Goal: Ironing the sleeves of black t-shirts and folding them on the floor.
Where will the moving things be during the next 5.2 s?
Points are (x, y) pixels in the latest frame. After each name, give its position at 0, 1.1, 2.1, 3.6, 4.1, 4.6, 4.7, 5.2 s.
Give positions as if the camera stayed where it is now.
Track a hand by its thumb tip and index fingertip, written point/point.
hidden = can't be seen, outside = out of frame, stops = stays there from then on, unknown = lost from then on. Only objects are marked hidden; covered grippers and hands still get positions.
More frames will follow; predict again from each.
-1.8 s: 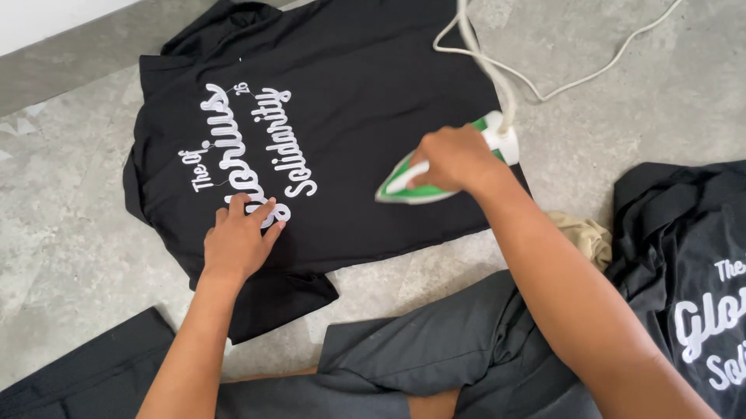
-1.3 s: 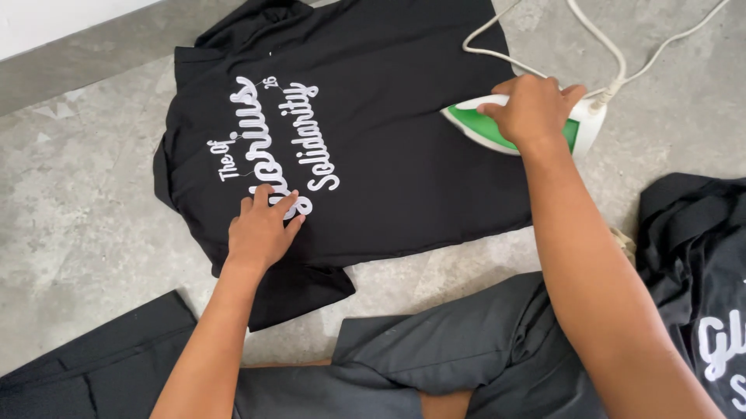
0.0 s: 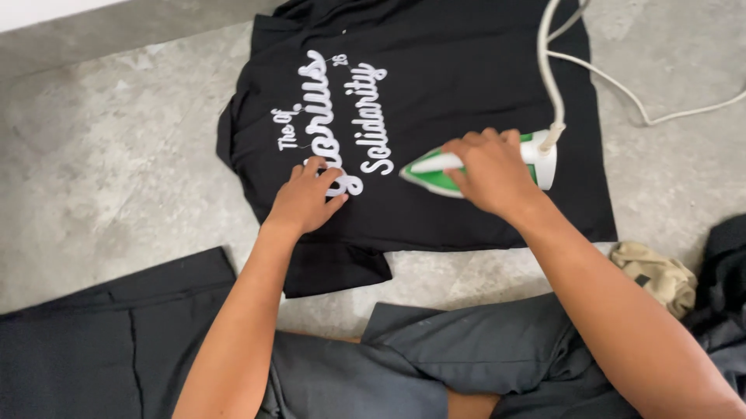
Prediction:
green and white iron: (476, 166) (503, 190) (559, 158) (614, 100) (620, 115) (657, 116) (659, 116) (691, 109)
left hand: (342, 200)/(339, 177) (335, 199)/(336, 179) (342, 193)/(341, 174) (638, 220)/(645, 169) (636, 197)/(646, 153) (668, 186)/(680, 143) (662, 187)/(683, 146) (509, 216)/(512, 193)
right hand: (456, 176)/(449, 155) (481, 223)/(475, 210) (557, 133)/(560, 117) outside/(743, 98) outside outside outside (727, 85)/outside

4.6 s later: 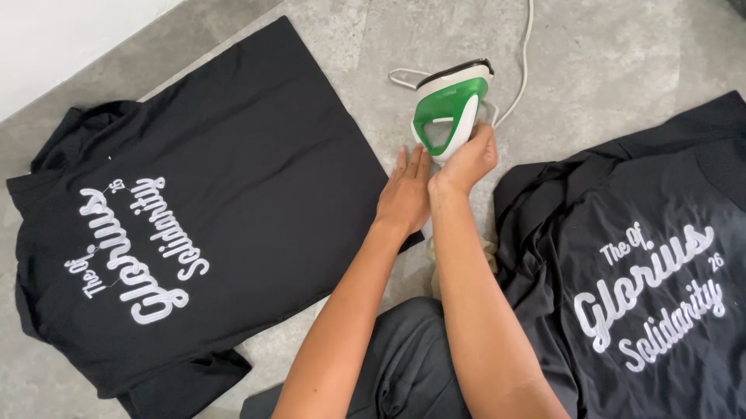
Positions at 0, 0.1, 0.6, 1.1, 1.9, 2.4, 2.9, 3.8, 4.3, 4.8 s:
green and white iron: (450, 108) (452, 107) (469, 94) stops
black shirt with white lettering: (204, 219) (204, 219) (204, 219) (229, 214) (220, 219) (216, 228) (209, 224) (224, 215) (227, 213) (210, 230)
left hand: (433, 190)/(425, 150) (426, 195)/(425, 154) (299, 286)/(298, 261) (155, 411)/(130, 386) outside/(120, 396) (146, 418)/(140, 411) (48, 380)/(48, 367) (112, 413)/(107, 394) (119, 394)/(113, 408) (185, 397)/(175, 350)
right hand: (477, 121)/(470, 127) (490, 120)/(478, 119) (324, 150)/(338, 125) (280, 340)/(277, 317) (282, 346)/(287, 331) (235, 404)/(245, 378) (151, 344)/(155, 337) (182, 361)/(162, 309) (186, 341)/(178, 325) (312, 187)/(322, 174)

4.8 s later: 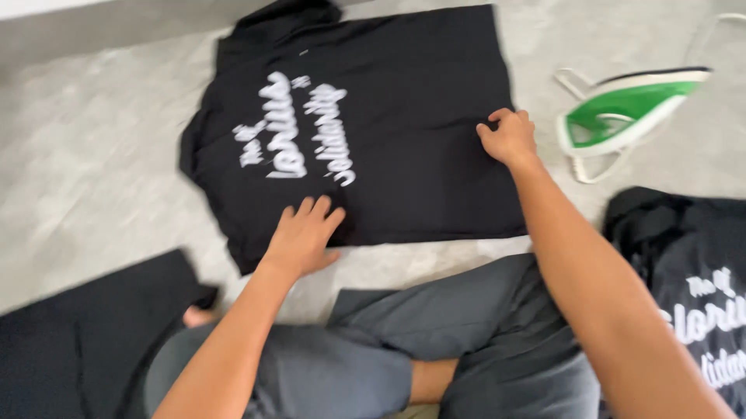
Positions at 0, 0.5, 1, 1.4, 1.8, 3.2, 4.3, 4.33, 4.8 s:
black shirt with white lettering: (356, 137) (359, 129) (333, 146) (335, 148) (333, 152) (338, 140) (369, 143) (374, 144) (404, 134)
left hand: (333, 256)/(337, 214) (335, 236)/(346, 224) (272, 235)/(284, 225) (420, 272)/(433, 261) (417, 256)/(420, 249) (374, 243)/(362, 223) (427, 247)/(426, 249) (426, 247)/(425, 248) (363, 234)/(367, 221)
right hand: (482, 130)/(492, 124) (503, 129)/(515, 134) (478, 179)/(491, 182) (488, 133)/(509, 126) (476, 121)/(486, 103) (486, 160)/(501, 158) (446, 81)/(453, 73) (451, 82)/(459, 76) (499, 154)/(518, 158)

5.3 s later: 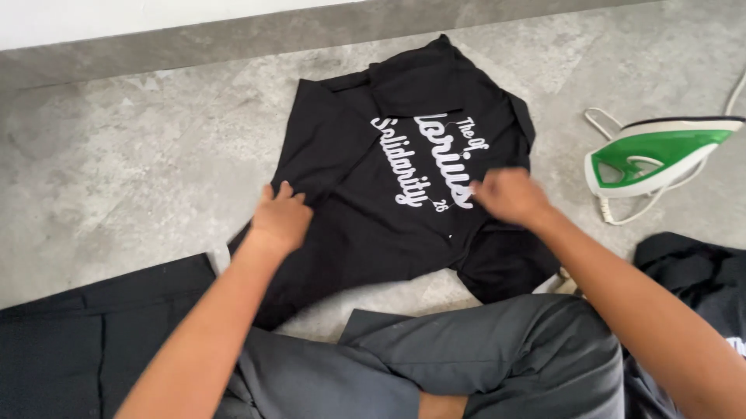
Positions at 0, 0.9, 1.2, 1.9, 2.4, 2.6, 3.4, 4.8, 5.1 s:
black shirt with white lettering: (390, 180) (393, 207) (400, 210) (373, 206) (372, 206) (371, 199) (365, 173) (372, 141) (374, 147)
left hand: (293, 220)/(302, 215) (350, 200)/(343, 179) (363, 177)/(366, 171) (214, 123)/(200, 110) (283, 121)/(266, 106) (300, 110)/(286, 94) (310, 151)/(286, 129) (458, 261)/(425, 244) (459, 258)/(449, 259)
right hand: (474, 188)/(491, 200) (453, 187)/(459, 182) (414, 159)/(412, 144) (442, 152)/(433, 129) (457, 132)/(463, 128) (444, 123)/(454, 104) (409, 140)/(423, 112) (517, 204)/(544, 190) (513, 211)/(518, 216)

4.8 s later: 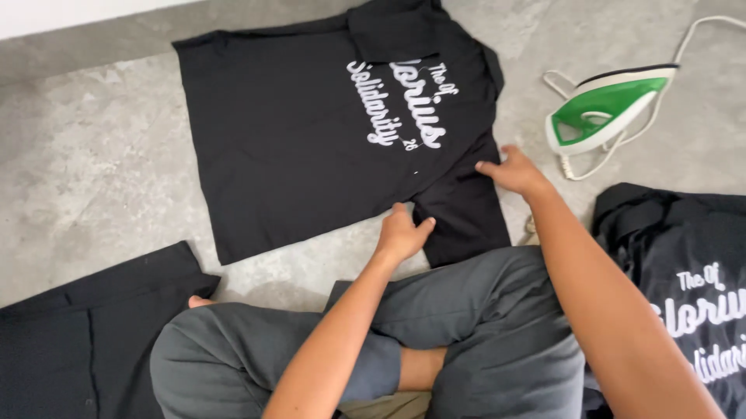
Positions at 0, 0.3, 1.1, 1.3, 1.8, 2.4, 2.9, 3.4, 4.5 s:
left hand: (433, 222)/(403, 212) (435, 221)/(426, 224) (401, 197)/(386, 172) (398, 199)/(383, 171) (397, 199)/(384, 169) (394, 199)/(381, 169) (392, 196)/(379, 167) (377, 180)/(359, 154) (426, 227)/(421, 176)
right hand: (482, 167)/(506, 152) (479, 173)/(485, 177) (411, 190)/(403, 159) (414, 212)/(402, 175) (414, 206)/(403, 176) (426, 188)/(419, 160) (459, 159)/(470, 134) (435, 163)/(439, 138) (471, 193)/(472, 152)

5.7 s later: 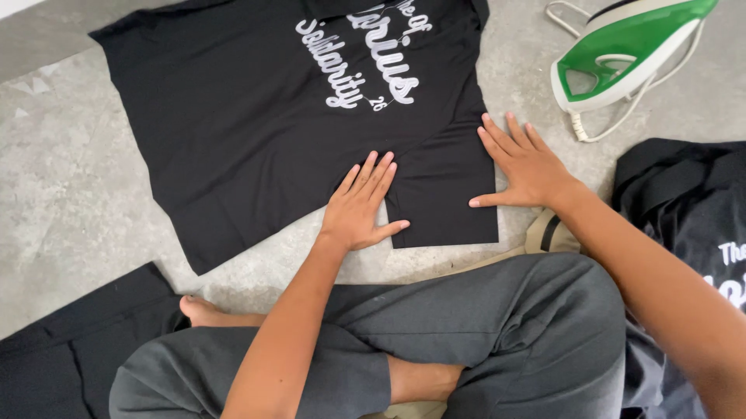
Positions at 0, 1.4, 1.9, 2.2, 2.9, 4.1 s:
green and white iron: (624, 51) (567, 95) (473, 140) (460, 148) (455, 164) (440, 183)
left hand: (406, 227)/(394, 166) (402, 209)/(398, 153) (392, 218)/(382, 154) (388, 210)/(379, 154) (372, 205)/(375, 156) (367, 165)/(370, 165)
right hand: (475, 206)/(481, 129) (574, 80)/(581, 79) (446, 150)/(462, 135) (434, 158)/(448, 144) (418, 164)/(443, 153) (407, 194)/(429, 182)

